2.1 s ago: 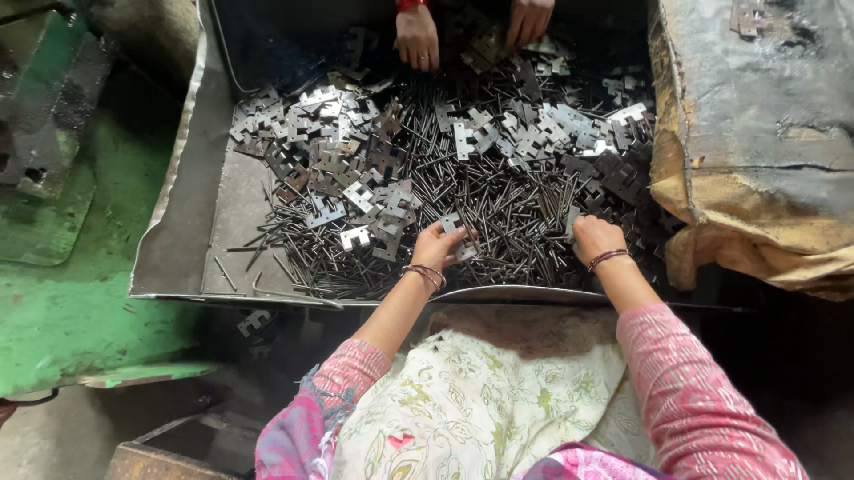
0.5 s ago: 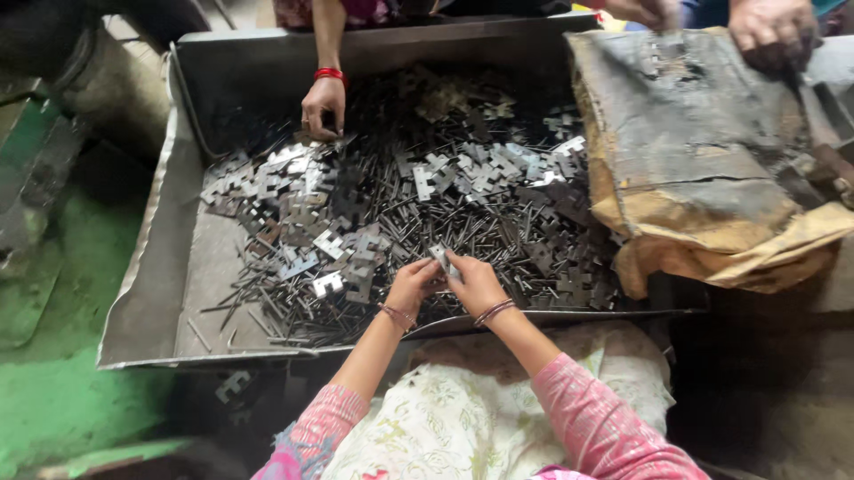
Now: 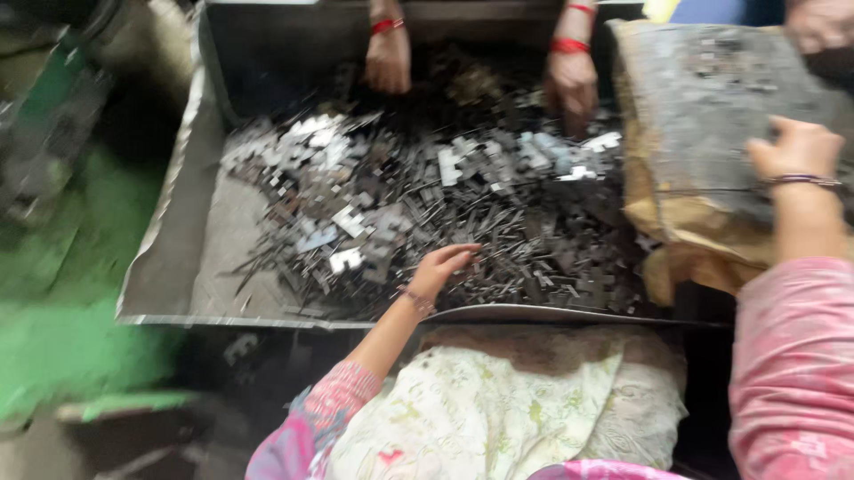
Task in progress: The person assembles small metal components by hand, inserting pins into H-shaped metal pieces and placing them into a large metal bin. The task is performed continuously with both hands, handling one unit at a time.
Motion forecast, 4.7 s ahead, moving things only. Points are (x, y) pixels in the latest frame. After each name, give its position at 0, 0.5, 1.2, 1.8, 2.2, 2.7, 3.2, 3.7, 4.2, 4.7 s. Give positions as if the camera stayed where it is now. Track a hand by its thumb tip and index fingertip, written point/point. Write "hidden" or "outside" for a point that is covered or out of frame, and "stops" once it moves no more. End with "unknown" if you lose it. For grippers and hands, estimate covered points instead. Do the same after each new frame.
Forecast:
notched metal hinge plate: hidden (397, 218) (408, 207) (430, 232) (462, 245) (466, 247) (467, 245) (467, 247) (458, 241) (458, 237)
dark notched hinge plate: hidden hidden hidden hidden hidden (574, 241) (570, 239) (509, 238) (469, 240) (465, 239)
left hand: (468, 254)/(479, 247) (399, 225)/(391, 214) (399, 195)/(394, 186) (426, 229)/(424, 218) (462, 247)/(464, 238) (460, 248)/(462, 238) (461, 243)/(465, 233) stops
right hand: (744, 145)/(758, 126) (694, 159)/(696, 143) (449, 249)/(447, 239) (499, 232)/(500, 231) (484, 247)/(498, 249) (572, 254)/(587, 245) (566, 252)/(581, 239) (505, 253)/(516, 239) (466, 254)/(478, 242) (474, 255)/(468, 228)

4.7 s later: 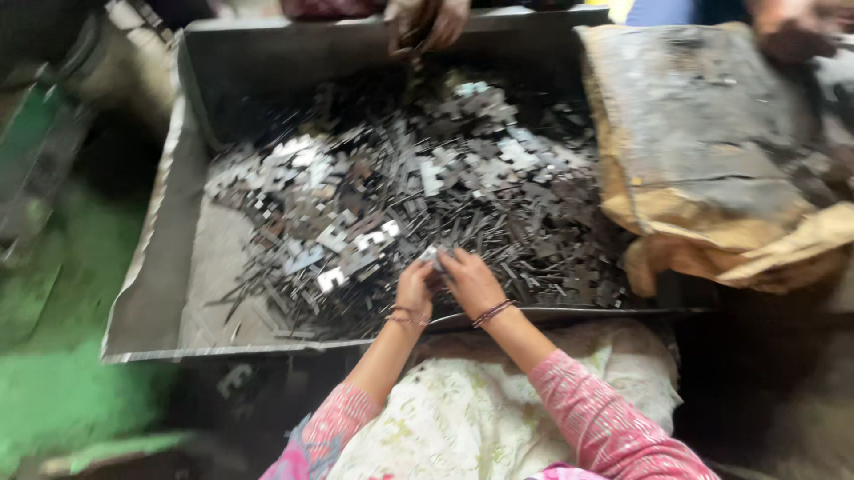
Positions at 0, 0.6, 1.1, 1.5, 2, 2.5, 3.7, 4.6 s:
notched metal hinge plate: hidden hidden hidden hidden (416, 250) (449, 254) (449, 264) (449, 261)
dark notched hinge plate: hidden hidden hidden hidden hidden hidden (478, 243) (457, 264)
left hand: (433, 260)/(438, 255) (403, 257)/(409, 248) (351, 265)/(351, 251) (353, 265)/(354, 256) (402, 249)/(413, 240) (445, 267)/(428, 239) (443, 268)/(438, 247) (447, 271)/(448, 251)
right hand: (448, 275)/(440, 249) (688, 143)/(687, 129) unknown

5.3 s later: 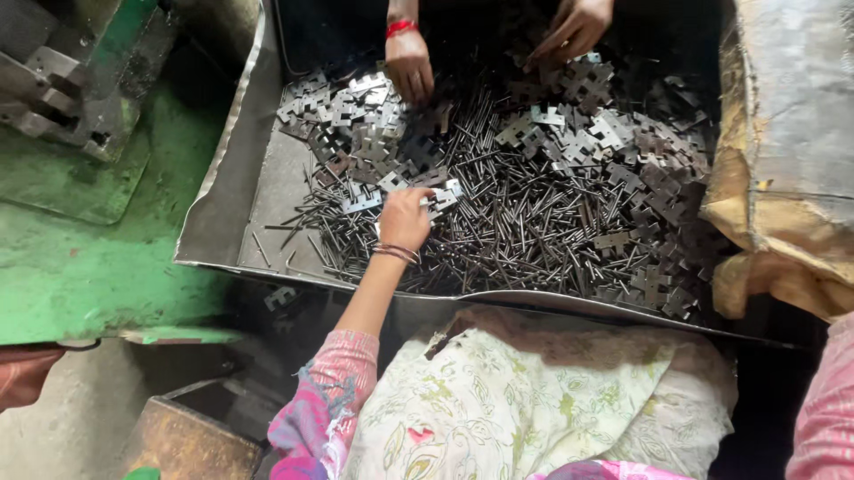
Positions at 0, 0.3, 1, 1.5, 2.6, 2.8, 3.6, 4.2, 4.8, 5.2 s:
notched metal hinge plate: (442, 196) (424, 200) (434, 200) (415, 166) (491, 235) (491, 235) (487, 238) (483, 238) (485, 232) (493, 235)
dark notched hinge plate: hidden hidden hidden hidden (593, 237) (591, 237) (542, 237) (494, 237) (495, 235) (500, 241)
left hand: (425, 209)/(432, 197) (406, 213)/(390, 199) (404, 216)/(423, 196) (406, 175)/(406, 171) (483, 237)/(486, 224) (483, 235)/(486, 224) (483, 235)/(489, 227) (480, 233)/(490, 226) (486, 234)/(492, 229) (492, 233)/(498, 229)

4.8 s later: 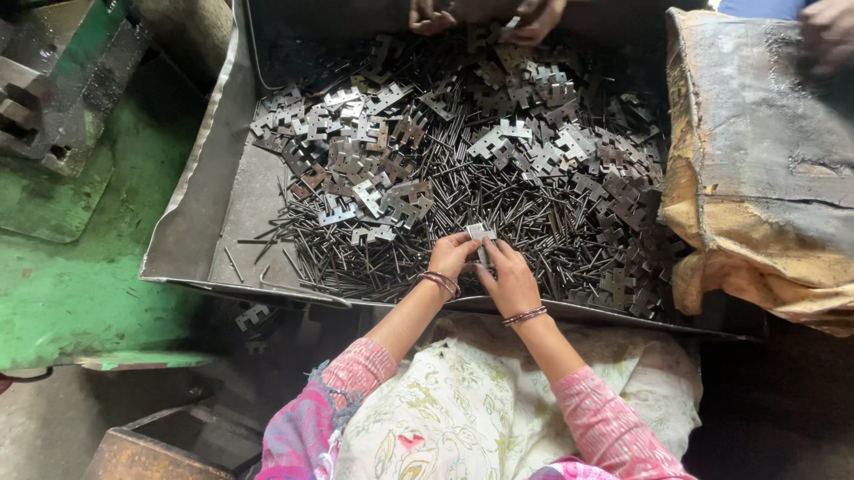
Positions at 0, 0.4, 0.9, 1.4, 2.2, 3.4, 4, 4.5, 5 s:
notched metal hinge plate: (476, 240) (484, 243) hidden hidden (832, 168) hidden hidden hidden hidden
dark notched hinge plate: (487, 243) (492, 249) hidden hidden (847, 170) hidden hidden hidden hidden
notched metal hinge plate: hidden hidden hidden (406, 187) (475, 247) (475, 244) (473, 246) (459, 234) (471, 246)
dark notched hinge plate: hidden hidden hidden hidden hidden (595, 227) (525, 238) (503, 241) (483, 244)
left hand: (476, 242)/(482, 238) (482, 241)/(488, 238) (374, 206)/(382, 188) (396, 207)/(401, 202) (472, 244)/(474, 234) (468, 240)/(475, 231) (465, 238)/(476, 230) (468, 241)/(476, 236) (462, 235)/(475, 230)

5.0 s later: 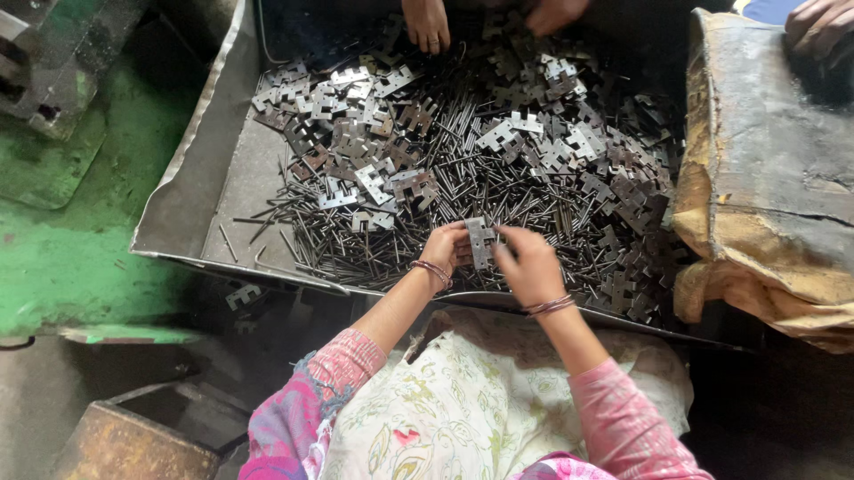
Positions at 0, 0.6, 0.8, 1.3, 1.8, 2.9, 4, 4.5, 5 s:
notched metal hinge plate: (476, 243) (494, 237) (538, 219) outside hidden hidden hidden hidden hidden
dark notched hinge plate: (488, 241) (502, 241) (546, 220) outside hidden hidden hidden hidden hidden
notched metal hinge plate: hidden hidden hidden hidden (455, 203) (468, 218) (491, 244) (489, 244) (478, 234)
dark notched hinge plate: hidden hidden hidden hidden hidden hidden (615, 234) (559, 238) (532, 241)
left hand: (468, 230)/(481, 226) (491, 240)/(498, 225) (492, 231)/(495, 208) (406, 183)/(415, 173) (456, 205)/(449, 186) (455, 217)/(456, 202) (477, 245)/(484, 232) stops
right hand: (500, 245)/(502, 225) (492, 256)/(505, 225) (539, 235)/(552, 204) (842, 206)/(842, 191) (607, 197)/(602, 185) (529, 215)/(536, 215) (621, 238)/(621, 235) (555, 246)/(548, 234) (493, 251)/(481, 245)

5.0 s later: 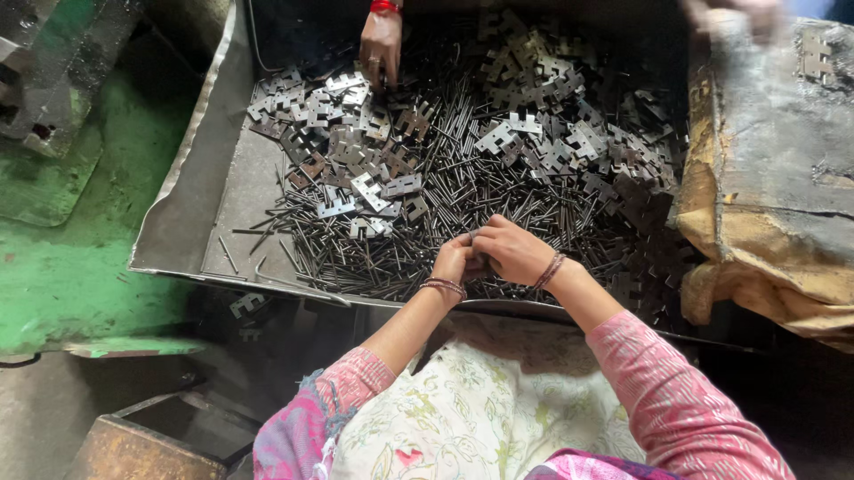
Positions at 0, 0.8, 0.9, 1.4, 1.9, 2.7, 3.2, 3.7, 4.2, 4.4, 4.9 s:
notched metal hinge plate: (474, 243) (480, 247) (480, 245) (631, 195) (826, 172) (849, 177) outside stops
dark notched hinge plate: (529, 247) (490, 251) (490, 248) (642, 193) hidden hidden outside stops
notched metal hinge plate: hidden hidden hidden hidden (410, 192) (418, 199) (482, 217) (483, 236) stops
left hand: (480, 250)/(488, 237) (481, 247)/(486, 237) (481, 249)/(485, 238) (451, 232)/(465, 218) (398, 195)/(406, 163) (416, 196)/(417, 189) (479, 231)/(457, 196) (486, 250)/(483, 227) stops
right hand: (491, 258)/(478, 253) (484, 266)/(492, 234) (485, 264)/(492, 233) (640, 199)/(640, 181) (815, 204)/(805, 186) (484, 206)/(481, 203) (520, 250)/(519, 235) (508, 252)/(514, 236) (617, 282)/(633, 277) (598, 290)/(611, 283) (550, 244)/(558, 230)

